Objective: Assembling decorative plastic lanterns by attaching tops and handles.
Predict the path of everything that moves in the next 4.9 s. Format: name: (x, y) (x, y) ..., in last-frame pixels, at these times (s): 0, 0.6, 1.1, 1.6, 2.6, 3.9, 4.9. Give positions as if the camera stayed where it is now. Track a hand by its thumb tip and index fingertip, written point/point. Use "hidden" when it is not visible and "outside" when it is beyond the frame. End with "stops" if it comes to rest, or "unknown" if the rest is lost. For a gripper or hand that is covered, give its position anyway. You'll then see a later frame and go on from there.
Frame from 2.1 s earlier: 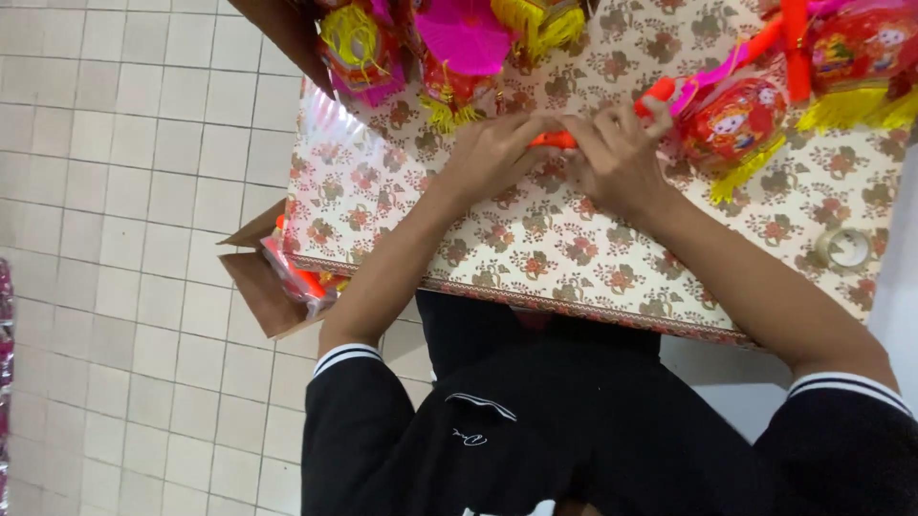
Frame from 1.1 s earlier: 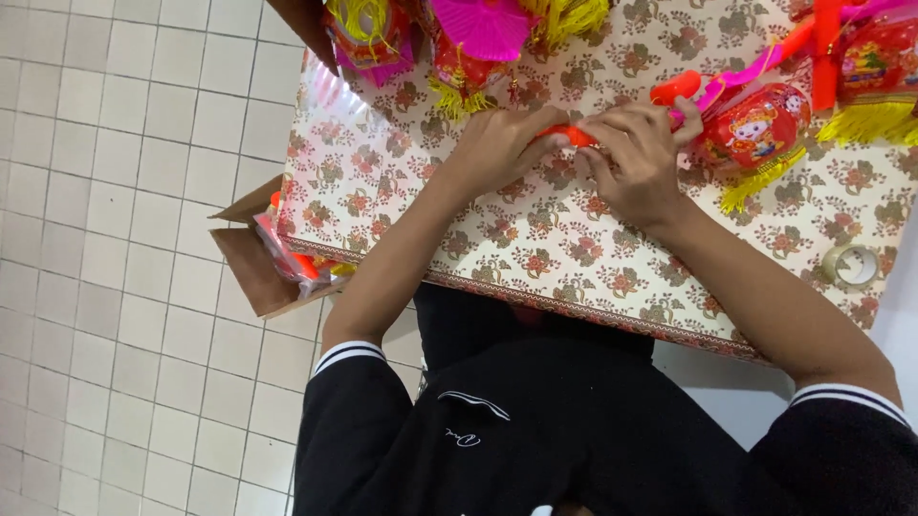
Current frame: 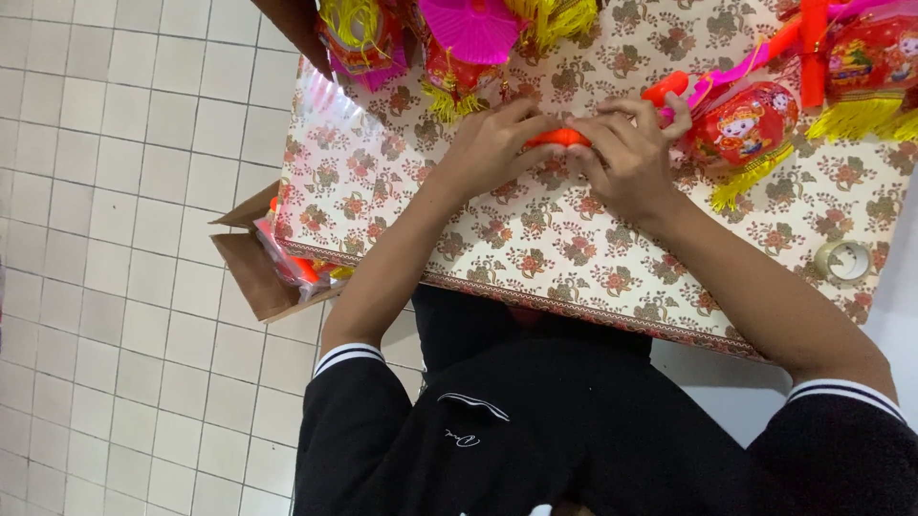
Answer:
orange plastic handle tube: (548, 138) (546, 139) (542, 143) (533, 121) (568, 178) (577, 164) (566, 179)
left hand: (558, 151)/(559, 130) (558, 152)/(560, 127) (566, 162)/(558, 130) (539, 124)/(546, 103) (515, 127)/(533, 126) (571, 153)/(582, 136) (569, 196)/(569, 166)
right hand: (565, 144)/(566, 118) (570, 143)/(574, 126) (573, 140)/(581, 127) (548, 175)/(553, 151) (563, 187)/(550, 195) (586, 190)/(597, 166) (556, 167)/(570, 156)

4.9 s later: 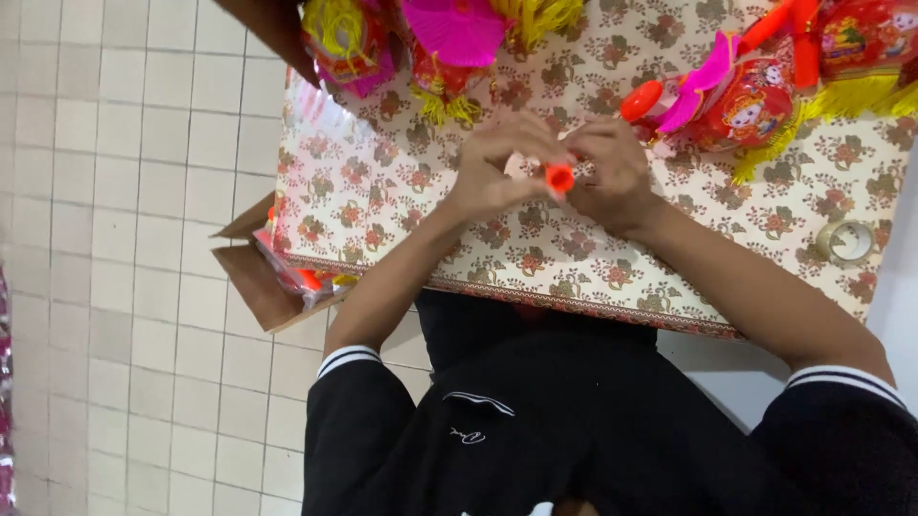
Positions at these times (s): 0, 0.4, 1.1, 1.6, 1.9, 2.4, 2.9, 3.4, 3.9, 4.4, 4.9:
orange plastic handle tube: (558, 176) (554, 147) (538, 147) (540, 148) (547, 146) (533, 148) (537, 141) (545, 137) (548, 138) (550, 141) (552, 145)
left hand: (562, 194)/(559, 164) (558, 161)/(555, 128) (548, 158)/(542, 140) (552, 157)/(544, 139) (542, 143)/(523, 159) (544, 146)/(544, 141) (548, 154)/(536, 138) (540, 132)/(536, 136) (533, 124)/(523, 145) (547, 140)/(530, 156) (549, 141)/(541, 146)
right hand: (548, 164)/(561, 151) (537, 163)/(556, 145) (554, 154)/(563, 132) (560, 151)/(565, 135) (557, 156)/(568, 130) (562, 156)/(567, 145) (566, 137)/(568, 130) (568, 143)/(572, 123) (569, 137)/(577, 121) (562, 144)/(569, 125) (555, 145)/(563, 133)

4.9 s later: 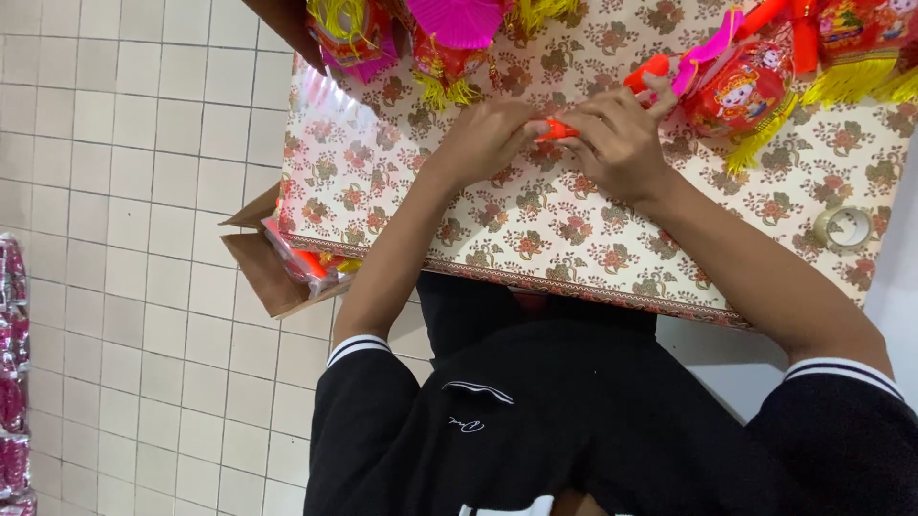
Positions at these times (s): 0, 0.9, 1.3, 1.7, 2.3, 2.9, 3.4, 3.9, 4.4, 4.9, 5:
red lantern with pink roof and yellow fringe: (737, 90) (718, 88) (708, 86) (600, 89) (576, 91) (545, 75) (544, 72) (575, 95) (559, 102) (522, 100) (521, 100)
orange plastic handle tube: (551, 129) (541, 112) (535, 128) (452, 117) (438, 105) (422, 94) (427, 93) (454, 97) (455, 93) (433, 114) (432, 115)
left hand: (548, 124)/(541, 130) (539, 116)/(550, 92) (528, 137)/(543, 109) (567, 133)/(512, 68) (573, 149)/(536, 64) (552, 128)/(498, 48) (524, 116)/(497, 43) (548, 145)/(534, 65) (519, 136)/(527, 64) (471, 123)/(498, 61) (470, 119)/(495, 60)
right hand: (555, 129)/(562, 117) (700, 66)/(705, 46) (651, 119)/(717, 44) (604, 87)/(630, 51) (608, 78)/(604, 53) (612, 86)/(608, 79) (579, 120)/(568, 133) (645, 72)/(627, 66) (653, 86)/(651, 94) (592, 105)/(587, 122) (585, 106)/(581, 124)

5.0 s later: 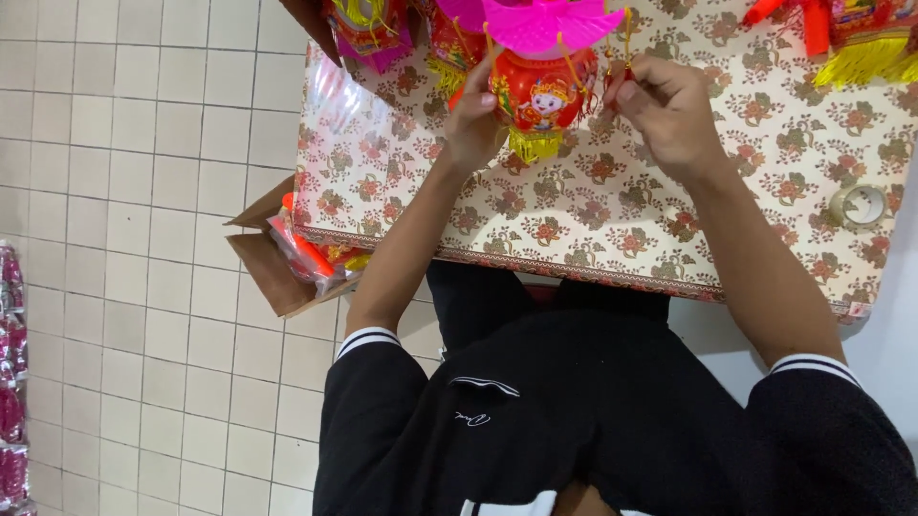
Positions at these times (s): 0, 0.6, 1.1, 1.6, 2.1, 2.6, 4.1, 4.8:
red lantern with pink roof and yellow fringe: (542, 83) (525, 81) (507, 96) (506, 100) (510, 103) (496, 100) (521, 67) (538, 59)
left hand: (496, 99)/(521, 39) (470, 85)/(505, 75) (462, 81)/(477, 88) (463, 76)/(492, 85) (459, 70)/(495, 74) (453, 59)/(497, 56) (475, 83)/(509, 33) (518, 99)/(479, 28)
right hand: (611, 83)/(606, 103) (596, 126)/(588, 146) (587, 117)/(599, 89) (581, 128)/(591, 156) (583, 103)/(587, 57) (581, 106)/(569, 133) (538, 154)/(538, 166) (547, 152)/(549, 173)

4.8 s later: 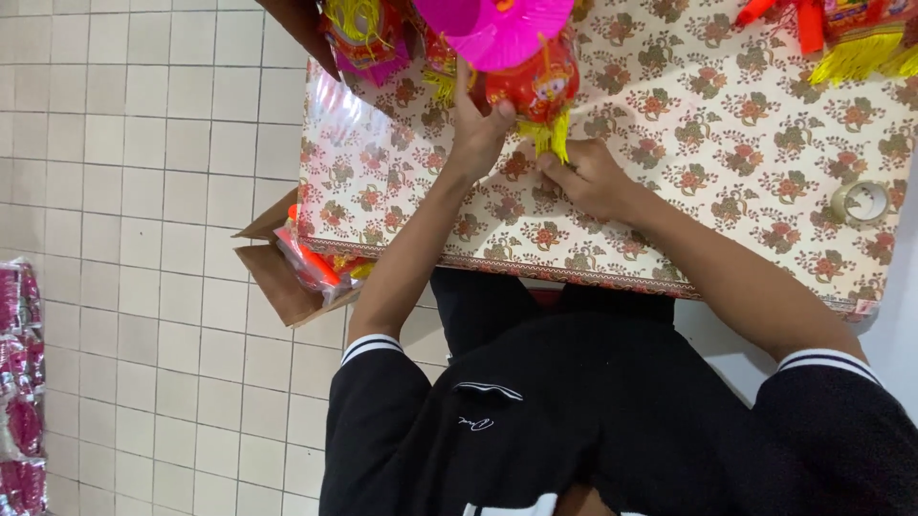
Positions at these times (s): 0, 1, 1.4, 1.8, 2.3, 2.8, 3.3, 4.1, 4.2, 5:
red lantern with pink roof and yellow fringe: (528, 69) (529, 77) (549, 89) (521, 81) (523, 81) (513, 95) (488, 89) (519, 106) (518, 105) (540, 77)
left hand: (508, 109)/(471, 40) (523, 128)/(505, 56) (546, 146)/(516, 57) (496, 108)/(482, 55) (491, 100)/(513, 51) (468, 103)/(482, 120) (449, 88)/(456, 104) (477, 96)/(499, 91) (478, 93)/(501, 90) (529, 124)/(501, 44)
right hand: (540, 160)/(544, 180) (524, 180)/(526, 174) (536, 160)/(531, 176) (545, 163)/(525, 159) (555, 151)/(548, 171) (566, 128)/(530, 133) (534, 148)/(538, 162) (539, 150)/(535, 136) (538, 150)/(537, 148) (558, 136)/(554, 135)

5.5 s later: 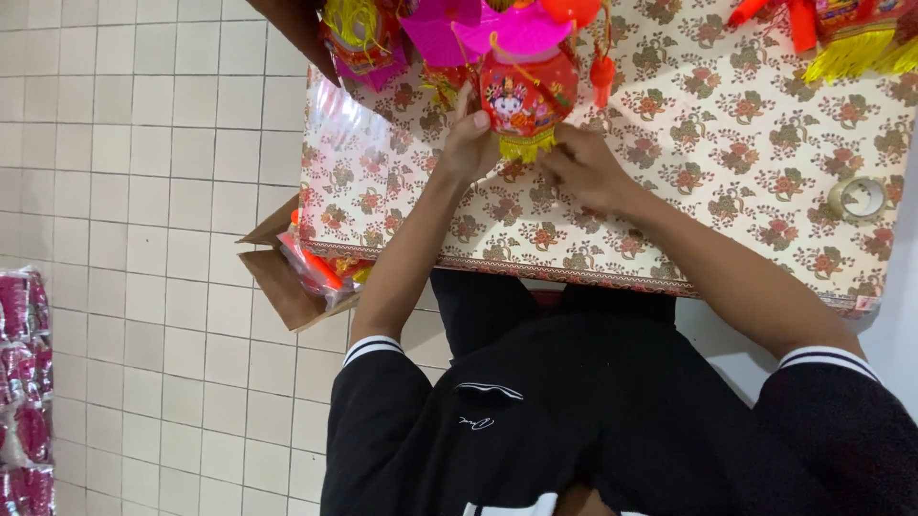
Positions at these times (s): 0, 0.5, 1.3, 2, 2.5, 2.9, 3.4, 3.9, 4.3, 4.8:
red lantern with pink roof and yellow fringe: (526, 86) (512, 86) (526, 84) (519, 78) (539, 109) (500, 94) (477, 129) (485, 112) (506, 117) (521, 107)
left hand: (494, 120)/(509, 76) (472, 118)/(498, 69) (523, 127)/(491, 67) (522, 125)/(486, 52) (504, 149)/(521, 76) (454, 125)/(492, 46) (427, 111)/(471, 69) (439, 95)/(450, 108) (465, 102)/(453, 120) (474, 104)/(478, 128)
right hand: (535, 149)/(539, 165) (540, 153)/(534, 164) (527, 175)/(525, 190) (512, 177)/(516, 182) (547, 180)/(546, 196) (536, 169)/(542, 174) (546, 112)/(562, 49) (570, 91)/(583, 65) (600, 71)/(569, 73) (618, 63)/(592, 109)

